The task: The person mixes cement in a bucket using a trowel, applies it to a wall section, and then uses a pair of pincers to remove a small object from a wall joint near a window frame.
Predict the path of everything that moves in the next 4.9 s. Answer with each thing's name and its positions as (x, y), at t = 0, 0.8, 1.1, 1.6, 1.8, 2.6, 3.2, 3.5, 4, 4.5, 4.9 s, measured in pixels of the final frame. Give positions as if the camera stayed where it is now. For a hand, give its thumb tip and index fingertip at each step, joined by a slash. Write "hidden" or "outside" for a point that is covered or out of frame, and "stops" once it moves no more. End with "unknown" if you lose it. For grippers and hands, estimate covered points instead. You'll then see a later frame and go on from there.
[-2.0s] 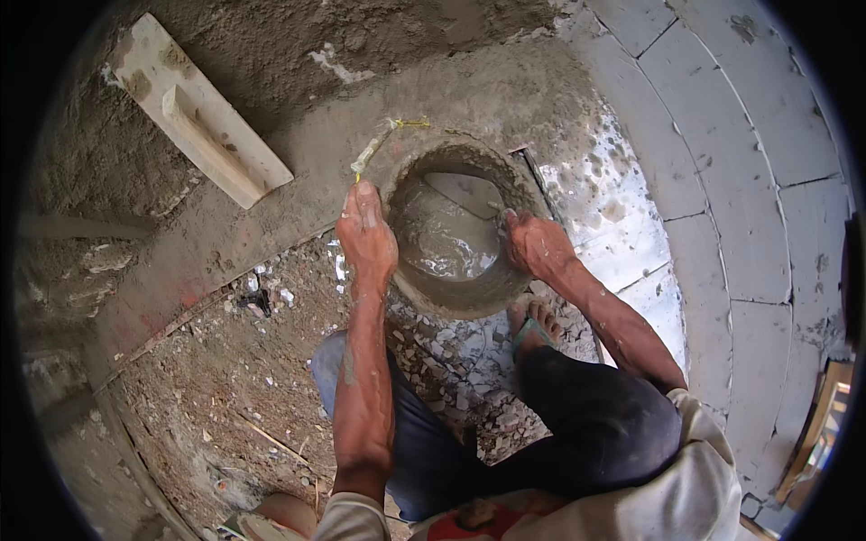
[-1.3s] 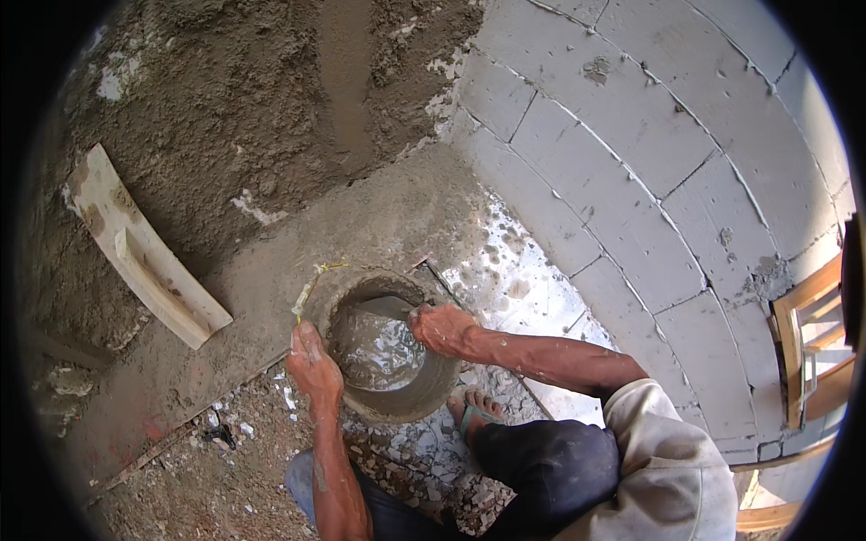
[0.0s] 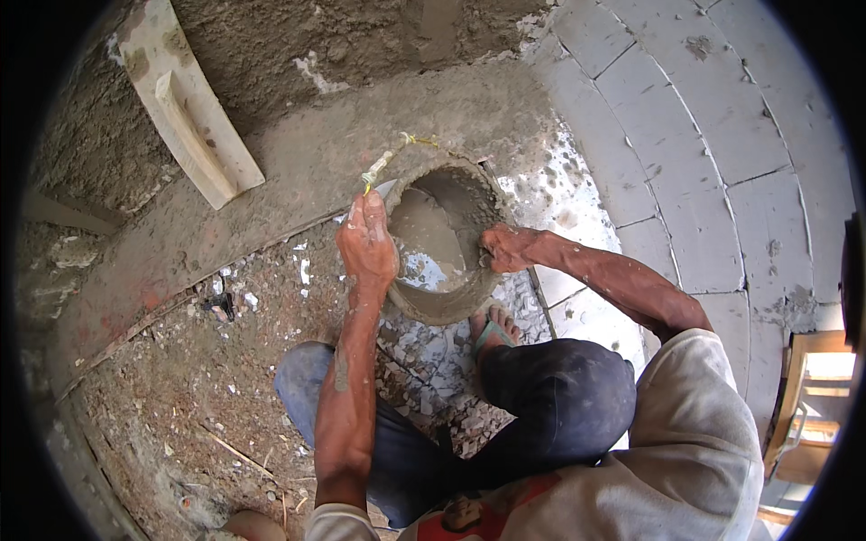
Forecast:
white cement bucket with yellow handle: (441, 241) (442, 231) (439, 230) (436, 237) (434, 236) (429, 234) (443, 170) (434, 184) (427, 233) (436, 237) (440, 235)
pointed trowel with wooden handle: (468, 238) (436, 286) (405, 276) (448, 207) (432, 264) (435, 256) (432, 261) (431, 264) (428, 268) (435, 236) (469, 218)
left hand: (370, 195)/(375, 200) (369, 172)/(373, 186) (359, 170)/(362, 185) (367, 176)/(369, 188) (367, 180)/(363, 183) (350, 183)/(356, 191) (357, 183)/(353, 178) (355, 187)/(354, 190) (354, 188)/(356, 190) (362, 185)/(361, 186) (375, 187)/(377, 195)
right hand: (490, 263)/(491, 253) (451, 293)/(461, 296) (420, 284)/(423, 297) (482, 246)/(477, 233) (459, 284)/(455, 279) (465, 278)/(467, 271) (458, 228)/(460, 225) (459, 227)/(461, 223) (433, 278)/(444, 288) (463, 265)/(460, 253) (507, 240)/(503, 232)

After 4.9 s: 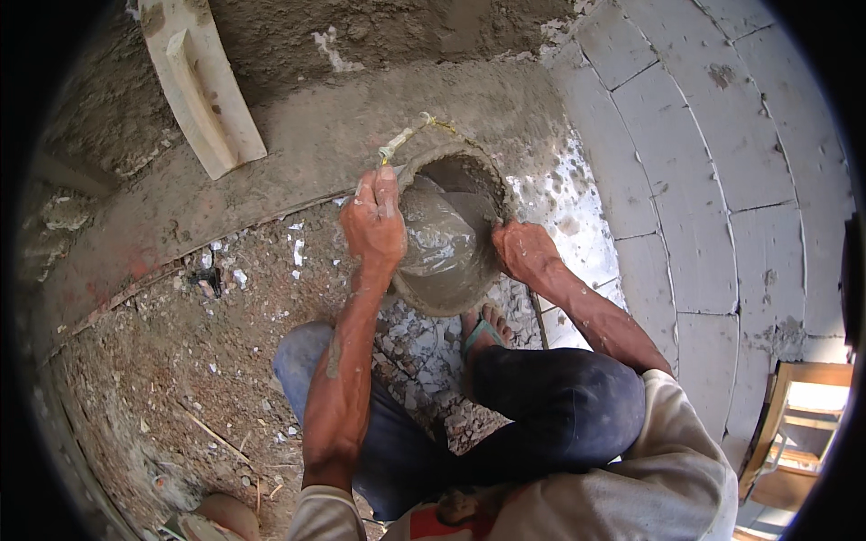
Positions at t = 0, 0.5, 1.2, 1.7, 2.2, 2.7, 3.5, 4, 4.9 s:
white cement bucket with yellow handle: (447, 227) (448, 227) (399, 227) (433, 211) (459, 225) (418, 212) (433, 207) (479, 210) (389, 225)
pointed trowel with wooden handle: (474, 214) (434, 271) (430, 218) (594, 151) (470, 246) (414, 252) (610, 125) (466, 225) (520, 125)
left hand: (386, 171)/(385, 180) (380, 165)/(377, 177) (288, 176)/(316, 177) (339, 154)/(351, 175) (413, 178)/(407, 176) (323, 175)/(330, 181) (339, 159)/(345, 161) (431, 162)/(421, 170) (273, 197)/(282, 196)
right hand: (509, 240)/(506, 231) (456, 285)/(456, 271) (499, 253)/(487, 258) (619, 210)/(619, 218) (492, 272)/(487, 256) (459, 276)/(462, 256) (628, 172)/(620, 176) (497, 250)/(499, 242) (547, 134)/(548, 146)

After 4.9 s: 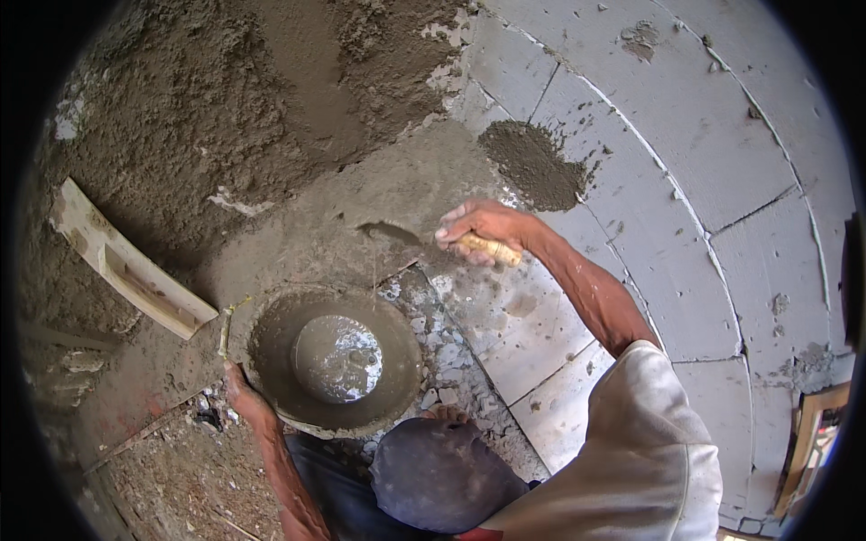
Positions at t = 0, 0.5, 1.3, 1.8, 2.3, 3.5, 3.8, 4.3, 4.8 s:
white cement bucket with yellow handle: (334, 358) (368, 344) (359, 344) (344, 359) (365, 344) (350, 351) (354, 348) (384, 346) (364, 344)
pointed trowel with wooden handle: (406, 238) (407, 302) (380, 378) (339, 296) (459, 234) (363, 298) (646, 20) (413, 316) (377, 382)
left hand: (224, 364)/(237, 354) (281, 324)/(290, 327) (269, 321)/(274, 320) (240, 351)/(251, 340) (274, 324)/(281, 321) (251, 336)/(268, 340) (251, 336)/(267, 336) (325, 315)/(319, 318) (280, 321)/(285, 319)
right hand: (440, 235)/(447, 247) (470, 327)/(463, 309) (427, 384)/(427, 366) (412, 297)/(415, 304) (501, 295)/(504, 285) (443, 293)/(446, 296) (651, 65)/(639, 83) (447, 332)/(443, 315) (419, 394)/(416, 375)

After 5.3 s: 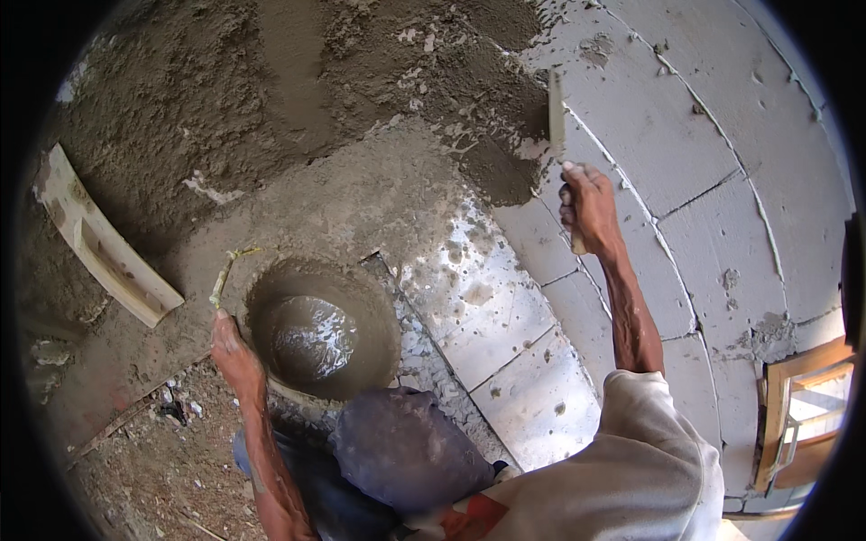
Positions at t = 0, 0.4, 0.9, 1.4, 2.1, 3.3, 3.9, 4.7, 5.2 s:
white cement bucket with yellow handle: (322, 329) (346, 327) (340, 325) (329, 323) (353, 326) (351, 320) (349, 320) (337, 319) (333, 330)
pointed trowel with wooden handle: (558, 127) (391, 275) (357, 364) (409, 310) (371, 306) (448, 270) (357, 364) (628, 187) (352, 291)
left hand: (222, 313)/(227, 309) (278, 288)/(277, 297) (274, 295)/(275, 300) (237, 306)/(236, 300) (299, 303)/(291, 296) (292, 285)/(289, 296) (293, 299)/(288, 298) (260, 290)/(257, 287) (264, 285)/(278, 311)
right hand: (569, 164)/(569, 181) (442, 318)/(441, 296) (393, 368)/(392, 359) (461, 328)/(462, 340) (402, 330)/(396, 320) (488, 328)/(487, 307) (394, 377)/(391, 365) (638, 225)/(626, 235) (391, 324)/(381, 302)

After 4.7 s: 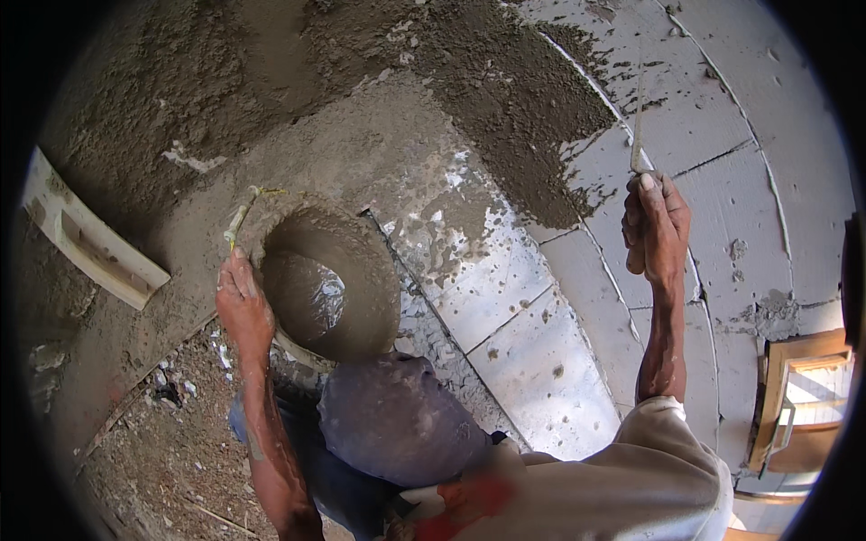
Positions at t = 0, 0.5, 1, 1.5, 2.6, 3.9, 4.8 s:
white cement bucket with yellow handle: (326, 281) (322, 294) (95, 149) (103, 497) hidden hidden hidden
pointed trowel with wooden handle: (637, 143) (342, 251) (306, 332) hidden hidden hidden hidden
left hand: (244, 257)/(241, 254) (247, 250)/(263, 278) unknown
right hand: (648, 183)/(634, 193) (384, 284)/(373, 262) (391, 360)/(388, 347) unknown

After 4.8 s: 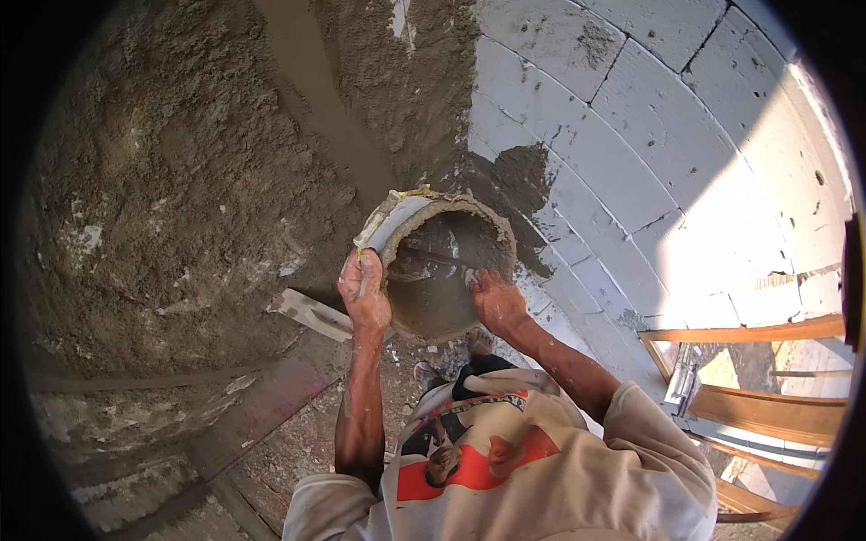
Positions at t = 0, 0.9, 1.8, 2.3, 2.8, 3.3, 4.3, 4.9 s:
white cement bucket with yellow handle: (440, 264) (424, 263) (387, 338) (434, 257) (431, 261) (431, 257) (362, 357) (410, 467)
pointed trowel with wooden handle: (444, 262) (403, 284) (494, 185) (433, 250) (459, 247) (455, 253) (378, 306) (507, 248)
left hand: (368, 252)/(381, 255) (339, 270)/(353, 283) (325, 366)/(338, 372) (345, 240)/(358, 257) (352, 251)/(368, 264) (385, 269)/(392, 274) (318, 395)/(326, 389) (402, 485)/(403, 492)
right hand: (481, 296)/(476, 279) (433, 316)/(436, 300) (530, 225)/(524, 233) (480, 288)/(473, 267) (477, 301)/(474, 284) (480, 285)/(479, 265) (436, 303)/(434, 295) (526, 273)/(530, 273)

